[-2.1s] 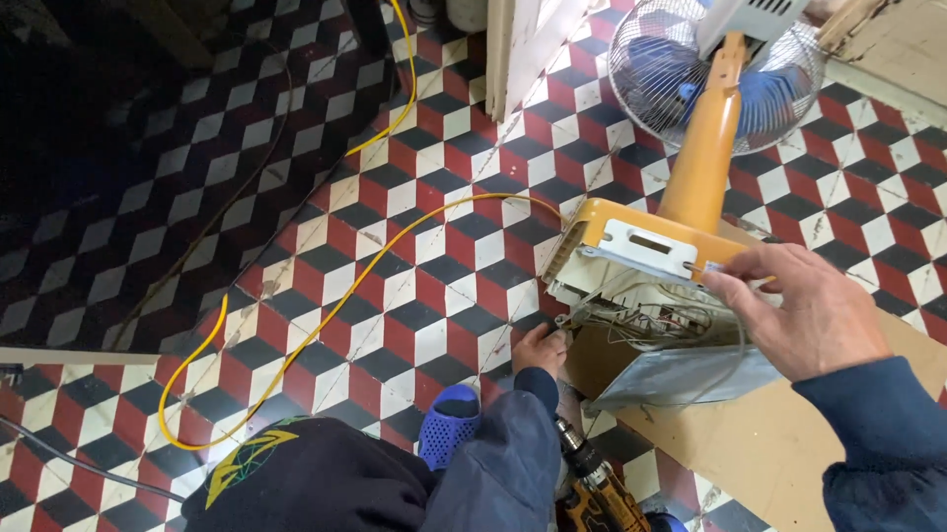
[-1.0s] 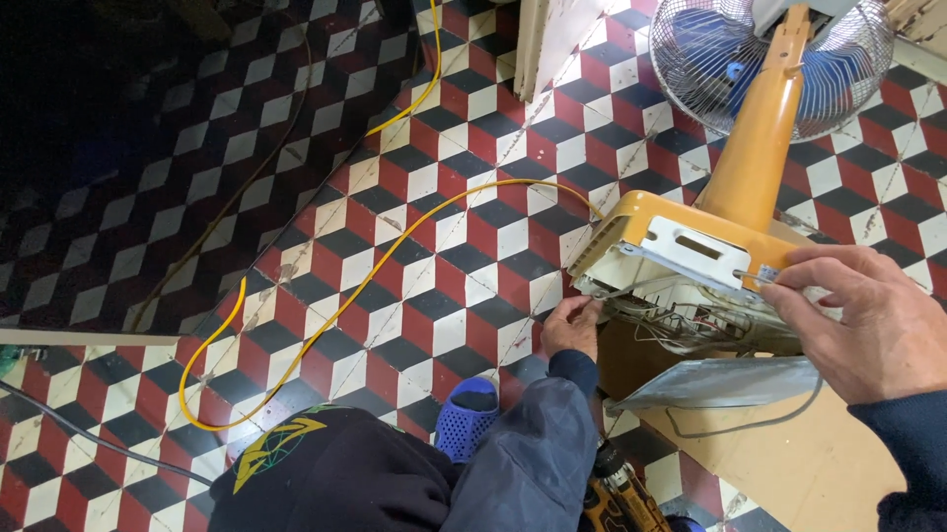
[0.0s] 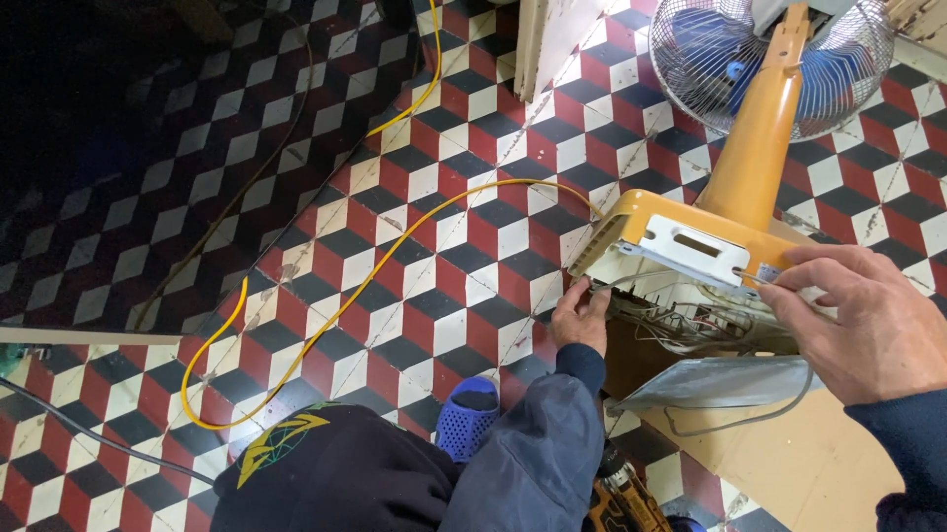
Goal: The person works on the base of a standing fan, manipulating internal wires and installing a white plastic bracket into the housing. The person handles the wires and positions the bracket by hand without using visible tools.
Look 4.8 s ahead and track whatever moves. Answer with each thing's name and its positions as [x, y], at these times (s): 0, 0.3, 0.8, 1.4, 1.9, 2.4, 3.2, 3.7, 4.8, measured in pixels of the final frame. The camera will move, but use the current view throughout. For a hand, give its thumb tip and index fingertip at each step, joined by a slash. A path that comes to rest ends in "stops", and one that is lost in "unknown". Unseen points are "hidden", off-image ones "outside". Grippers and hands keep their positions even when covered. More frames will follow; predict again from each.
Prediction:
orange standing fan with blue blades: [743, 177] [743, 178] [742, 179] [744, 182] [744, 176] [778, 182] [813, 196] [805, 192] [794, 182]
left hand: [605, 292]/[591, 280] [596, 299]/[591, 284] [583, 287]/[582, 281] [576, 290]/[577, 285] [594, 309]/[594, 296] [630, 270]/[624, 245] [637, 292]/[631, 259] [650, 298]/[652, 268] [677, 258]/[665, 260]
right hand: [769, 296]/[782, 293] [765, 296]/[778, 291] [767, 294]/[778, 291] [770, 295]/[781, 292] [773, 293]/[788, 294] [792, 289]/[800, 290] [817, 288]/[815, 296] [805, 283]/[817, 295] [771, 291]/[800, 237]

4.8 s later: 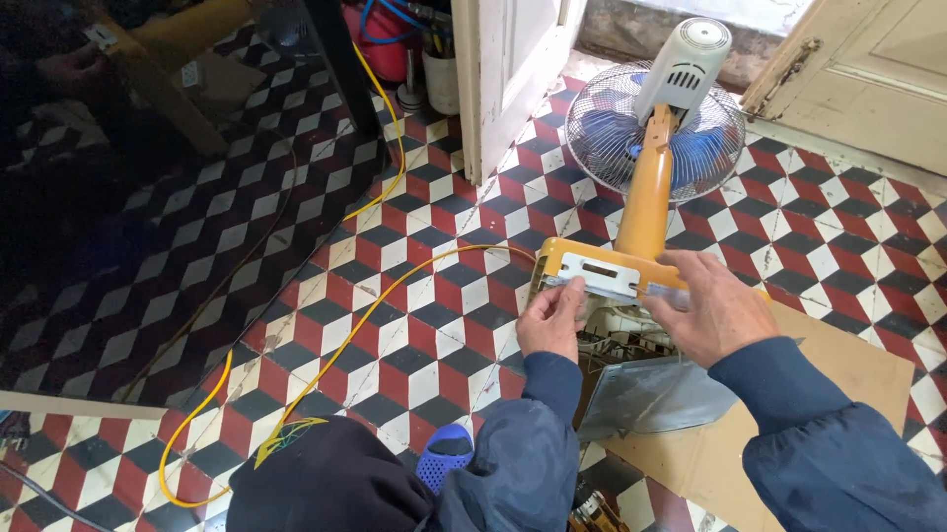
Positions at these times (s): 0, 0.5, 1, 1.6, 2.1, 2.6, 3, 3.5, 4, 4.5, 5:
orange standing fan with blue blades: [645, 219] [639, 216] [633, 217] [624, 216] [618, 219] [623, 217] [625, 217] [626, 215] [638, 216] [651, 218] [655, 221]
left hand: [578, 282]/[575, 287] [575, 283]/[576, 287] [562, 349]/[569, 347] [593, 355]/[601, 349] [554, 351]/[557, 345] [540, 363]/[533, 345] [546, 356]/[533, 342] [545, 354]/[537, 347] [555, 347]/[546, 339] stops
right hand: [646, 298]/[662, 258] [615, 294]/[639, 251] [617, 296]/[639, 258] [618, 296]/[641, 255] [623, 297]/[644, 255] [618, 296]/[640, 253] stops

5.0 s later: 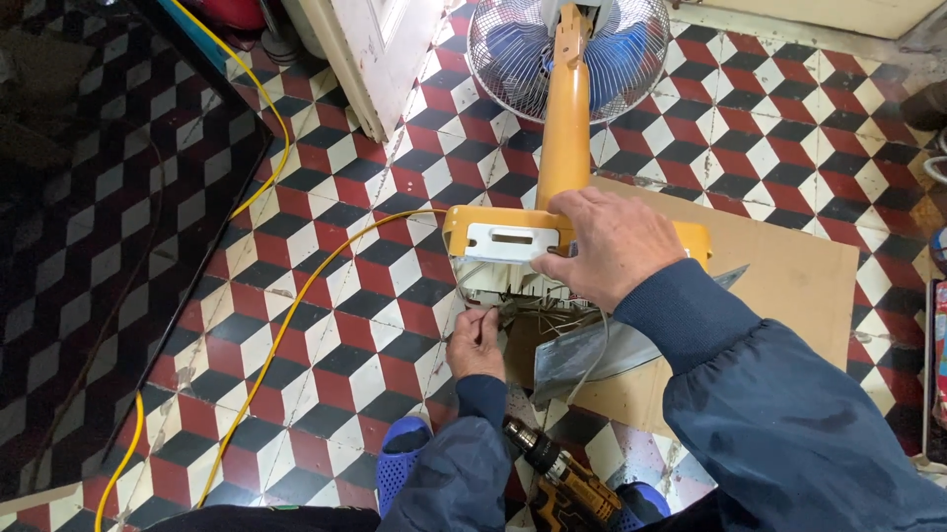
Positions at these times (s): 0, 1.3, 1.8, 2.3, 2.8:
orange standing fan with blue blades: [564, 166] [571, 163] [571, 165] [579, 157] [585, 150]
left hand: [493, 312]/[487, 313] [508, 291]/[499, 291] [508, 297]/[497, 282] [511, 302]/[503, 296] [508, 304]/[503, 298]

